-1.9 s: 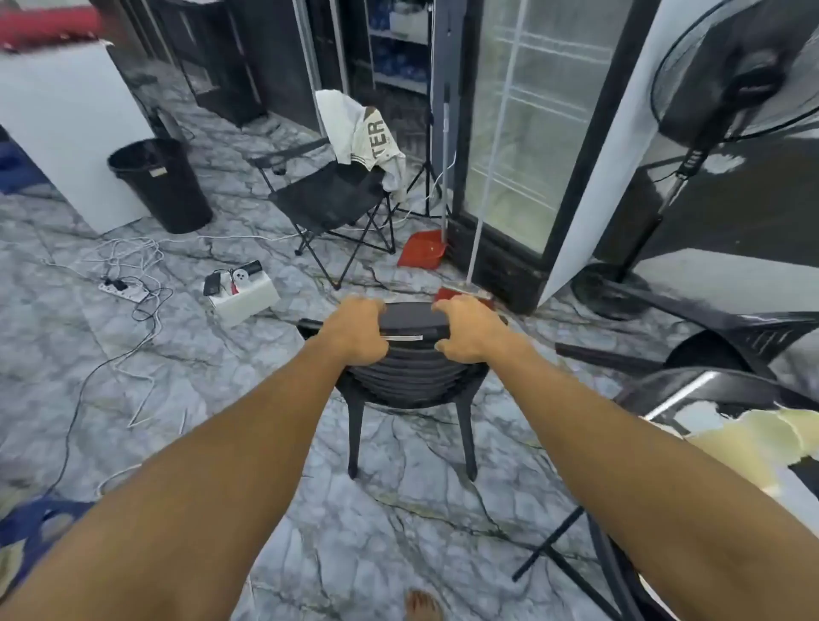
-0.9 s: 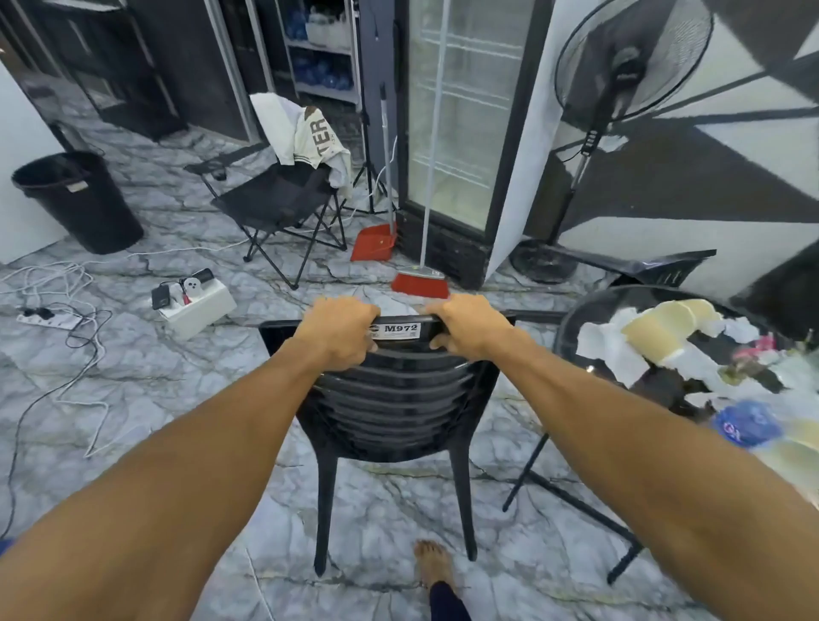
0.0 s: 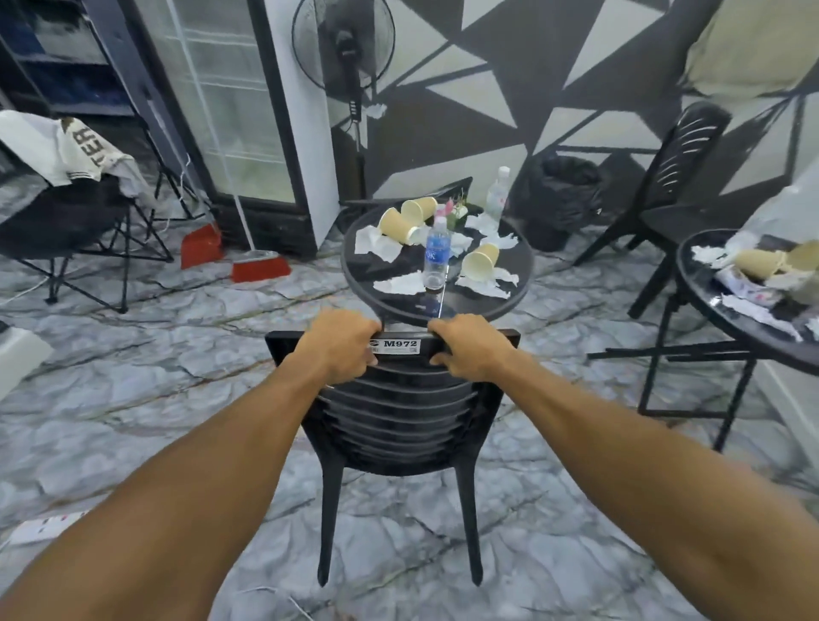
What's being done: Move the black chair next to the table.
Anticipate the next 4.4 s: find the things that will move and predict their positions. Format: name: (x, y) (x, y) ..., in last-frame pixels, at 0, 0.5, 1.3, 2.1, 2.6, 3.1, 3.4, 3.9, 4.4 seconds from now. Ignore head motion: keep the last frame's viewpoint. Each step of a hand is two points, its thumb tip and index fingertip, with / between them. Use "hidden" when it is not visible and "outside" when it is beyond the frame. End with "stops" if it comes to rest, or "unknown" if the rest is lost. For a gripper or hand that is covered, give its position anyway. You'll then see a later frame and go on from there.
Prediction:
black plastic chair: (399, 429) (443, 446) (427, 446) (407, 382) stops
left hand: (376, 351)/(367, 337) (443, 426)/(440, 412) (419, 430)/(407, 422) (580, 431)/(545, 402) (723, 395)/(703, 362) (681, 284)/(676, 271) (654, 235)/(649, 221) (593, 171)/(586, 170) (529, 135)/(519, 134)
right hand: (430, 358)/(435, 339) (509, 417)/(517, 406) (487, 434)/(491, 417) (598, 479)/(581, 434) (772, 421)/(756, 380) (730, 299)/(713, 278) (692, 240)/(677, 224) (621, 170)/(606, 163) (551, 133)/(538, 130)

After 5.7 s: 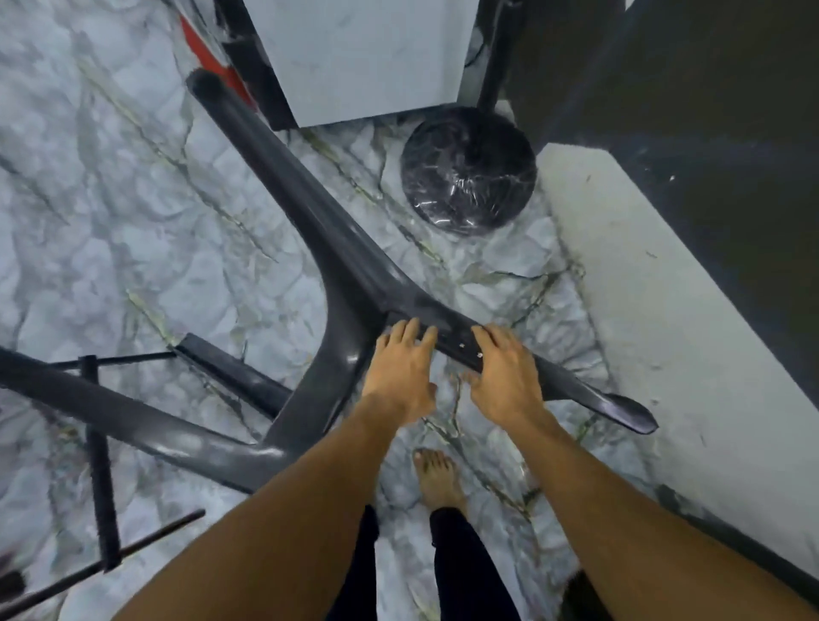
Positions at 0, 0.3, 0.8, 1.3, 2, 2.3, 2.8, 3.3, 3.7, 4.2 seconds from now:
black plastic chair: (346, 346) (365, 337) (356, 327) (138, 496) outside outside (63, 512) outside (89, 597) outside
left hand: (436, 385)/(432, 325) (499, 364)/(510, 342) (480, 344)/(498, 329) outside/(424, 601) unknown
right hand: (469, 372)/(477, 325) (531, 379)/(534, 353) (600, 402)/(585, 387) (371, 534)/(455, 508) unknown

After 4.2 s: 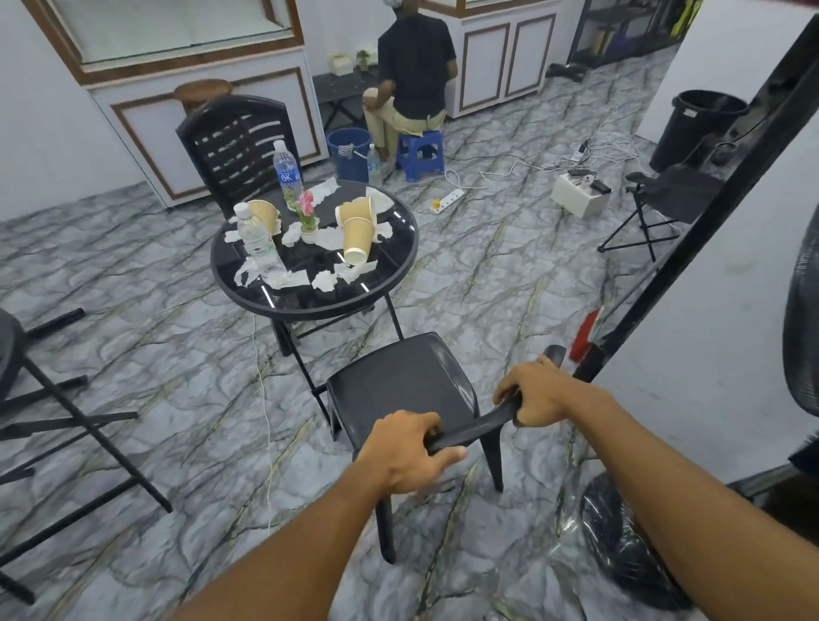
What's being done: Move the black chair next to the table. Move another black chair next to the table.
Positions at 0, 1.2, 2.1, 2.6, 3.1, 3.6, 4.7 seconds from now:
black plastic chair: (239, 160) (239, 160) (239, 160) (239, 160) (239, 160) (211, 130) (222, 121)
black plastic chair: (409, 403) (254, 165) stops
left hand: (465, 445)/(435, 442) (82, 306)/(83, 289) (79, 152)/(84, 143) (161, 93)/(172, 88) (236, 101)/(249, 102) (189, 95)/(205, 98) (243, 97)/(242, 103)
right hand: (521, 419)/(499, 409) (127, 280)/(128, 275) (107, 138)/(110, 131) (171, 91)/(187, 91) (233, 105)/(251, 111) (185, 101)/(188, 111) (205, 121)/(206, 118)

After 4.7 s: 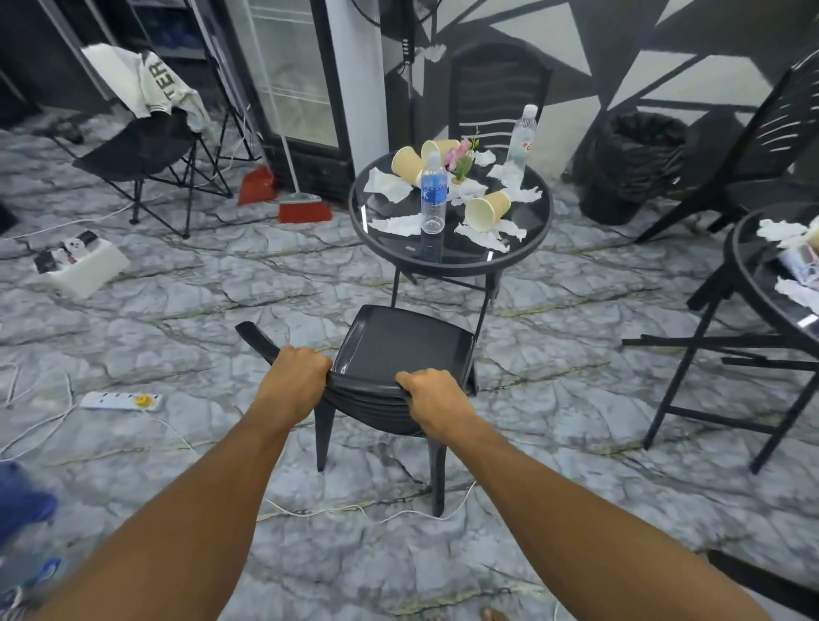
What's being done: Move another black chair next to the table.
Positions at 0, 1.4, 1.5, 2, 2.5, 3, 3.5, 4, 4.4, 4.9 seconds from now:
black plastic chair: (381, 391) (470, 402) stops
black plastic chair: (768, 583) (768, 583) (768, 583) (768, 583) (768, 583) (768, 583) outside outside outside hidden
left hand: (305, 369)/(315, 376) outside outside outside outside outside outside outside outside unknown
right hand: (416, 393)/(409, 392) outside outside outside outside outside outside outside outside outside

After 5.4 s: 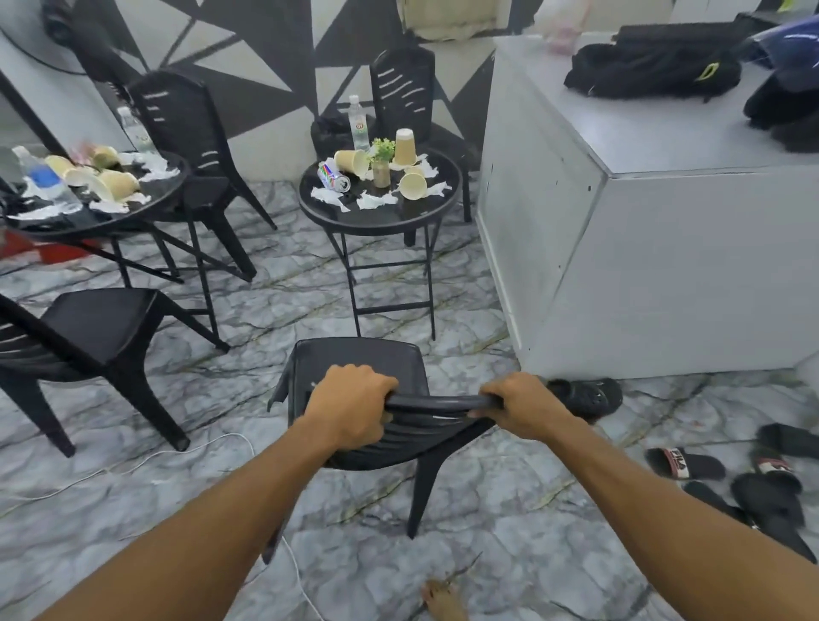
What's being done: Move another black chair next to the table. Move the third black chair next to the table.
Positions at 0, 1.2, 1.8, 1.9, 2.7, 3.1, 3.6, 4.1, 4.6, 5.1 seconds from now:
black plastic chair: (390, 423) (394, 335) (389, 329) (385, 327) (385, 330) (410, 359) stops
left hand: (386, 410)/(378, 403) (340, 303)/(342, 299) (335, 297)/(338, 289) (328, 290)/(330, 283) (333, 294)/(329, 287) (324, 267)/(314, 247) (205, 196)/(209, 179) (203, 139)/(209, 128) (231, 91)/(237, 85) (278, 63)/(285, 59)
right hand: (472, 411)/(492, 407) (410, 290)/(427, 293) (406, 284)/(423, 283) (396, 283)/(416, 282) (391, 286)/(405, 288) (315, 247)/(332, 244) (223, 191)/(236, 190) (220, 131)/(228, 132) (246, 88)/(252, 90) (284, 60)/(290, 63)

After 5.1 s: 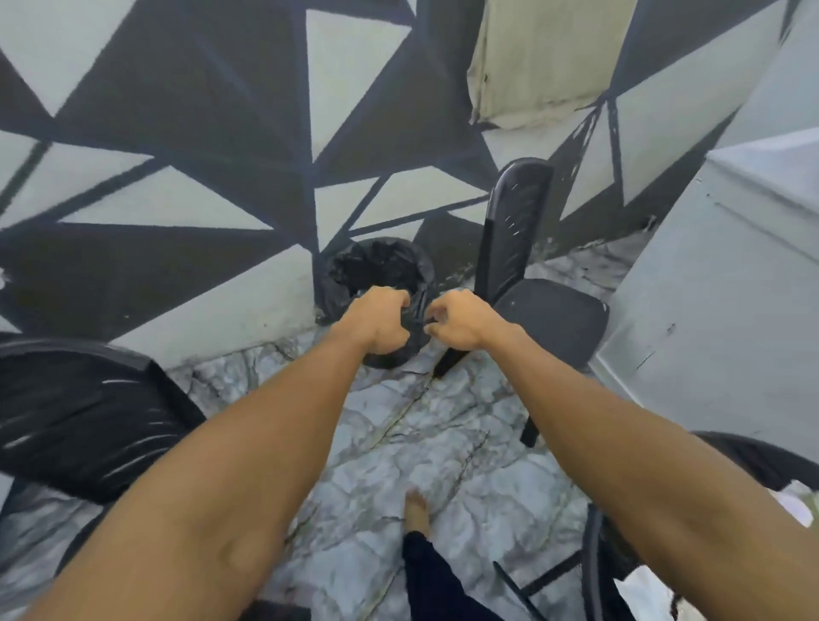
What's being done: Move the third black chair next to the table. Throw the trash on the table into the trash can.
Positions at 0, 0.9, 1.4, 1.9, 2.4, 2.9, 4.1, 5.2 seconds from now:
black plastic chair: (531, 294) (525, 252) (535, 265) (531, 272) (522, 305) (528, 323) (519, 296) (506, 287)
left hand: (404, 332)/(406, 304) (484, 170)/(499, 167) (551, 185)/(569, 174) (565, 206)/(571, 189) (545, 236)/(550, 223) (545, 257)/(548, 256) (540, 259)/(543, 257) (541, 356)/(560, 370)
right hand: (426, 326)/(428, 318) (481, 187)/(496, 189) (560, 207)/(552, 197) (566, 225)/(576, 239) (525, 247)/(521, 264) (521, 276)/(513, 281) (512, 278)/(505, 276) (531, 400)/(555, 429)

